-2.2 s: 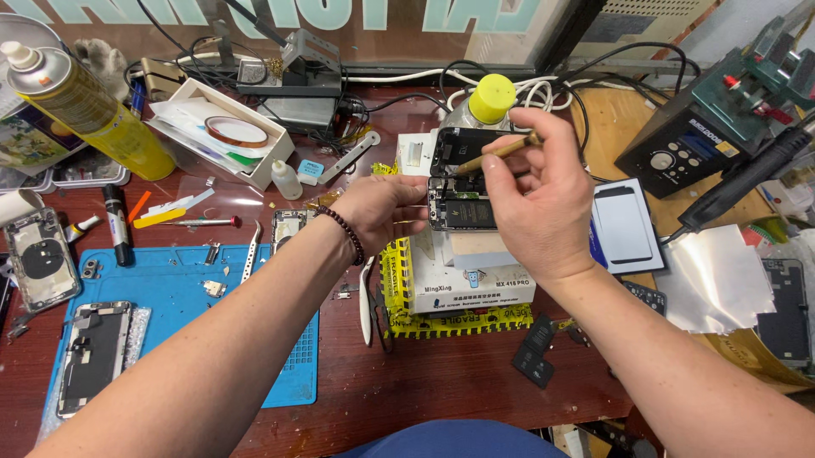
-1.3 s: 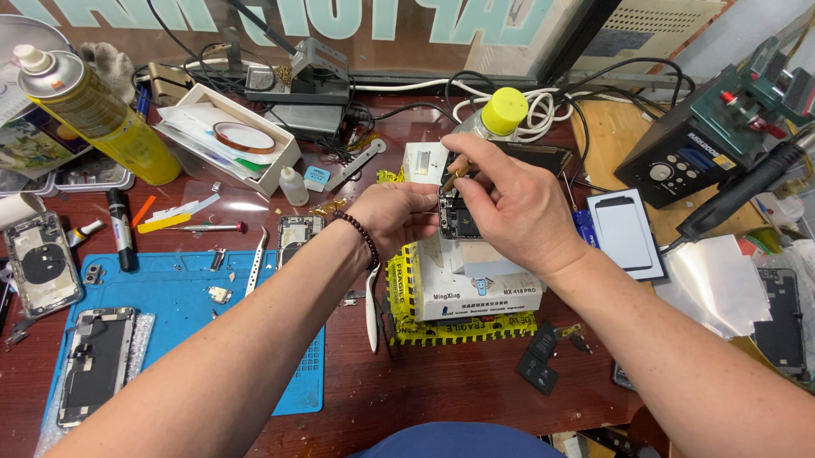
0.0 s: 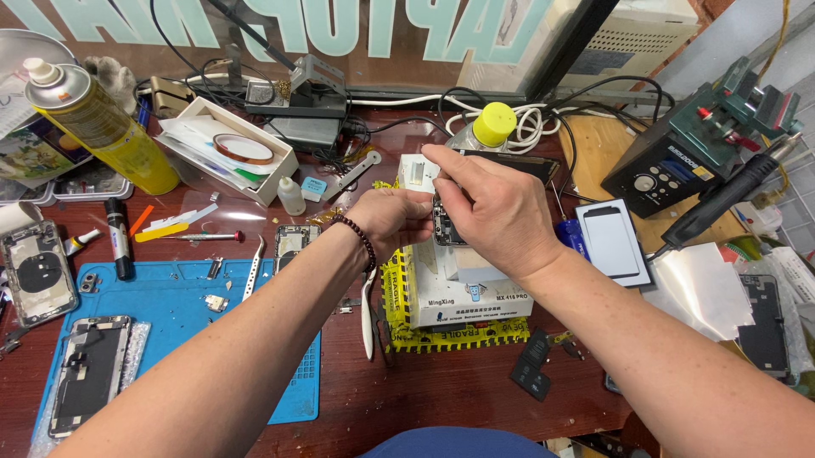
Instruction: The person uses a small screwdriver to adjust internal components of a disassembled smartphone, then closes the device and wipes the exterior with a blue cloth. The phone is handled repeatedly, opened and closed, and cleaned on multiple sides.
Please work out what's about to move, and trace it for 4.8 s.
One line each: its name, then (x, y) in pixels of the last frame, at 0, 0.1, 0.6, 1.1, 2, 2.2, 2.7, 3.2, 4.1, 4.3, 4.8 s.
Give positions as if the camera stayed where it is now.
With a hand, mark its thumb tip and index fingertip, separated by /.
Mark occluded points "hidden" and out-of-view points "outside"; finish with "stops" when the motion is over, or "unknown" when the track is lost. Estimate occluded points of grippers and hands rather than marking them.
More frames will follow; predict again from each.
black smartphone: (451, 219) (450, 219) (487, 208) (476, 219) (478, 219) (476, 219) (486, 213) stops
small brass screwdriver: hidden hidden (532, 200) (534, 206) (539, 208) (537, 209) (585, 211) (613, 295) (562, 310) stops
left hand: (428, 204)/(435, 204) (429, 203)/(436, 203) (429, 201)/(429, 207) (424, 203)/(425, 210) (421, 204)/(427, 210) (422, 204)/(426, 210) (416, 199)/(423, 208) (376, 269)/(381, 263) (386, 285)/(390, 281) (378, 290)/(381, 286) (373, 289)/(375, 295)
right hand: (442, 181)/(428, 149) (442, 178)/(431, 144) (540, 189)/(548, 177) (516, 194)/(525, 193) (513, 199)/(521, 199) (512, 199)/(519, 199) (575, 192)/(584, 181) (588, 300)/(604, 255) (549, 319)/(546, 305) stops

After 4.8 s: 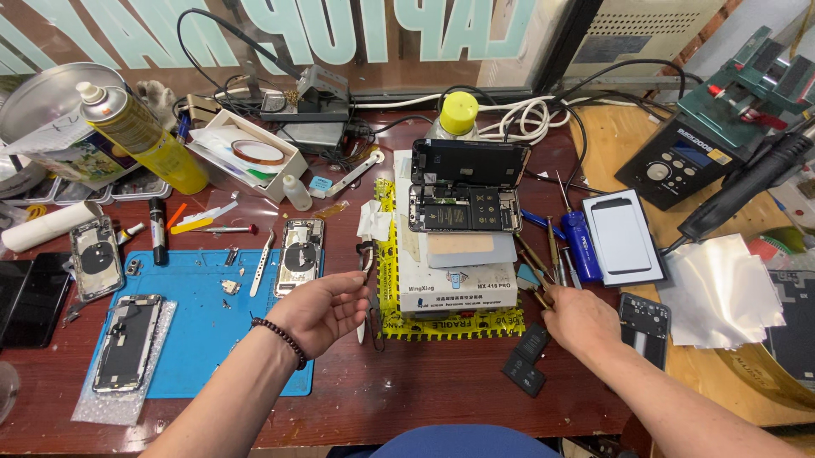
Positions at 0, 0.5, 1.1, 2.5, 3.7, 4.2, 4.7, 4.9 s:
black smartphone: (465, 192) (465, 192) (466, 193) (465, 198) (461, 208) (463, 203) (433, 187) (432, 184)
small brass screwdriver: (544, 303) (558, 311) stops
left hand: (357, 276)/(360, 282) (353, 271)/(358, 277) (368, 209)/(378, 216) (390, 147)/(424, 173) (412, 197)/(419, 199) (414, 191)/(420, 195) (344, 121)/(422, 135) (359, 107)/(435, 128)
right hand: (548, 315)/(550, 301) (554, 251)/(556, 241) (531, 157)/(520, 136) (531, 165)/(517, 149) (507, 235)/(499, 185) (500, 232)/(486, 185) (449, 240)/(459, 184) (434, 241)/(447, 177)

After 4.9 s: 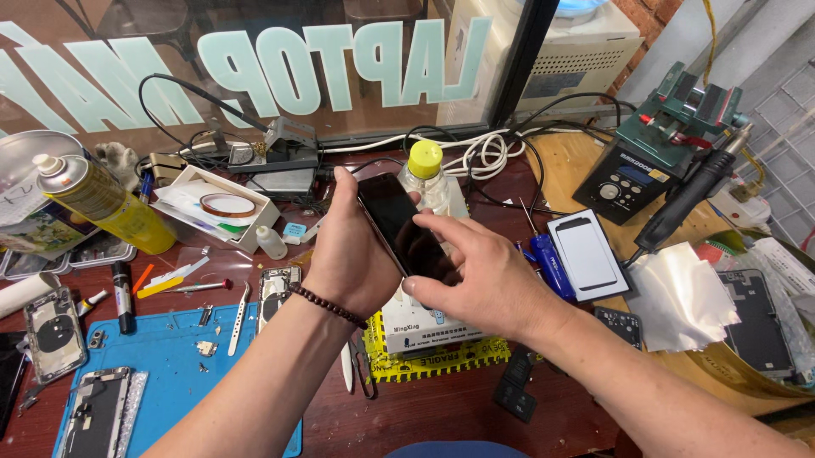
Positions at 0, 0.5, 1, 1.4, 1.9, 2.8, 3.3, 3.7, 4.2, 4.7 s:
black smartphone: (407, 230) (416, 244) (416, 244) (413, 238) (416, 240) (428, 239) (431, 235) (431, 233) (432, 232) (425, 236)
left hand: (331, 165)/(405, 179) (345, 164)/(428, 179) (407, 214)/(420, 200) (343, 157)/(430, 174) (371, 176)/(410, 182) (355, 172)/(424, 184) (362, 163)/(428, 161) (350, 153)/(436, 167) (369, 154)/(432, 179) (369, 156)/(435, 181)
right hand: (415, 288)/(421, 224) (465, 253)/(439, 213) (459, 262)/(436, 216) (448, 268)/(434, 212) (456, 262)/(441, 214) (429, 293)/(440, 224) (434, 294)/(440, 219) (433, 292)/(437, 217) (434, 290)/(440, 216) (455, 265)/(434, 214)

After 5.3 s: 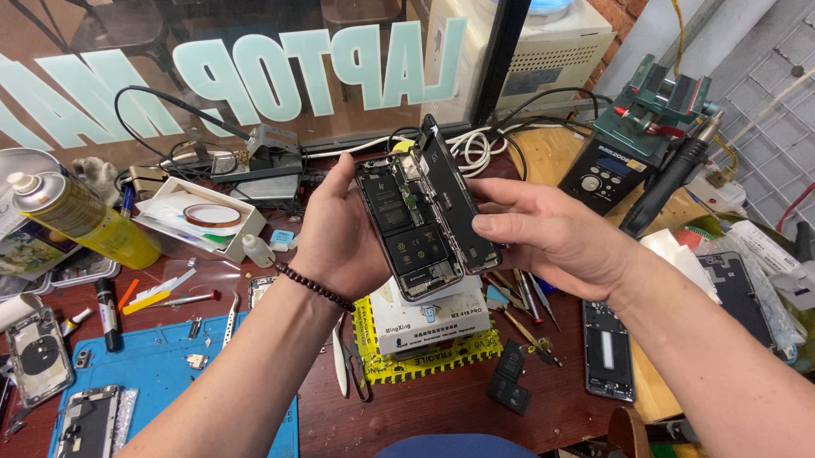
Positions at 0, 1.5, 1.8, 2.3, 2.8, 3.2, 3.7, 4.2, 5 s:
black smartphone: (414, 223) (411, 230) (414, 229) (407, 235) (411, 236) (410, 240) (357, 251) (332, 242) (354, 241)
left hand: (349, 150)/(431, 156) (345, 166)/(415, 170) (373, 186)/(413, 184) (430, 254)/(436, 231) (431, 254)/(432, 237) (392, 234)/(419, 231) (373, 263)/(386, 242) (356, 250)/(361, 231) (336, 259)/(354, 252)
right hand: (481, 222)/(442, 194) (459, 230)/(428, 201) (455, 218)/(428, 199) (443, 220)/(418, 212) (444, 217)/(422, 210) (439, 188)/(420, 210) (370, 202)/(359, 221) (359, 208)/(337, 205) (337, 174)/(343, 214)

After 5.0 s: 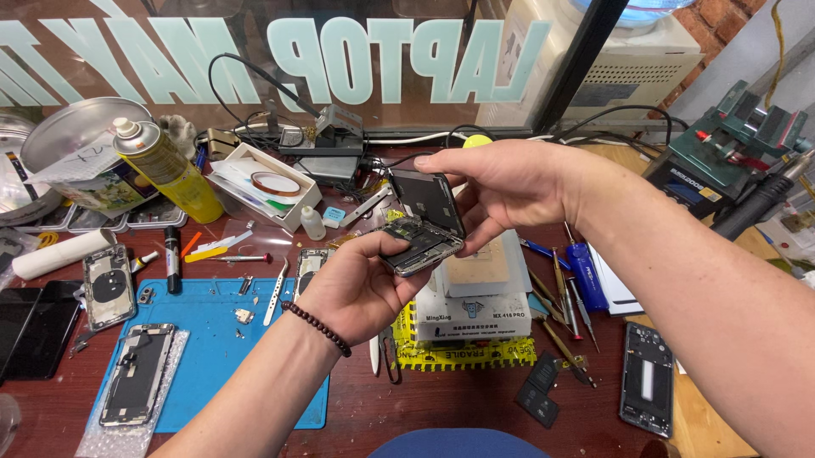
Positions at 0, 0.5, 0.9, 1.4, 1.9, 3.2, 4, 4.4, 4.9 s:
black smartphone: (420, 229) (402, 230) (415, 226) (419, 229) (428, 231) (443, 242) (439, 216) (469, 219) (478, 243)
left hand: (399, 244)/(416, 240) (414, 239)/(422, 231) (319, 184)/(430, 193) (318, 171)/(427, 188) (326, 164)/(433, 175) (409, 217)/(416, 208) (389, 205)/(398, 193) (469, 217)/(471, 196) (473, 233)/(474, 224)
right hand: (420, 160)/(414, 201) (446, 196)/(413, 196) (452, 210)/(422, 199) (447, 280)/(428, 216) (451, 288)/(436, 224) (471, 247)/(466, 232) (489, 225)/(480, 205) (502, 223)/(493, 217) (500, 218)/(488, 214)

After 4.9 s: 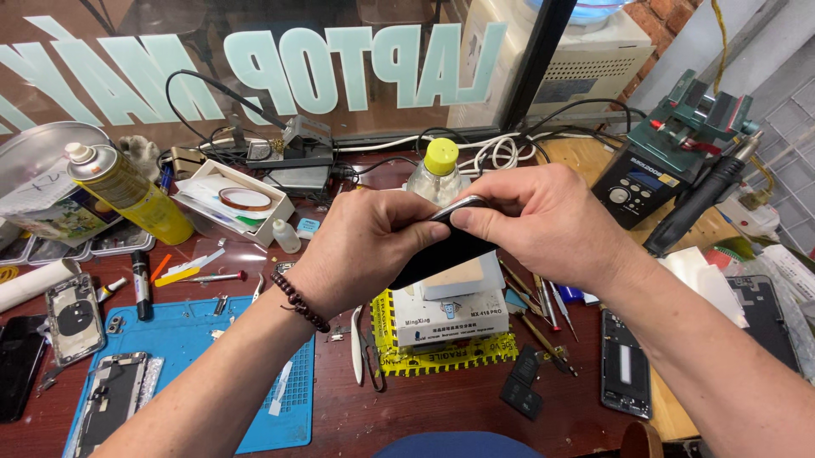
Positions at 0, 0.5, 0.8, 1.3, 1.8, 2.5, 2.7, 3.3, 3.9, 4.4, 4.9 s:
black smartphone: (442, 244) (438, 213) (447, 217) (488, 228) (447, 207) (439, 211) (424, 219) (428, 200) (422, 202) (417, 209) (429, 215)
left hand: (436, 235)/(437, 226) (409, 198)/(428, 188) (430, 201)/(444, 195) (462, 220)/(443, 145) (429, 219)/(417, 199) (378, 178)/(411, 198) (400, 213)/(421, 217) (393, 204)/(425, 207) (415, 220)/(423, 220) (414, 224)/(444, 217) (393, 224)/(415, 223)
right hand: (461, 219)/(449, 215) (467, 196)/(453, 191) (479, 185)/(458, 192) (473, 199)/(455, 215) (465, 227)/(463, 198) (464, 207)/(466, 185) (459, 208)/(467, 162) (455, 207)/(451, 172) (405, 228)/(426, 180) (397, 236)/(419, 192) (455, 220)/(449, 191)

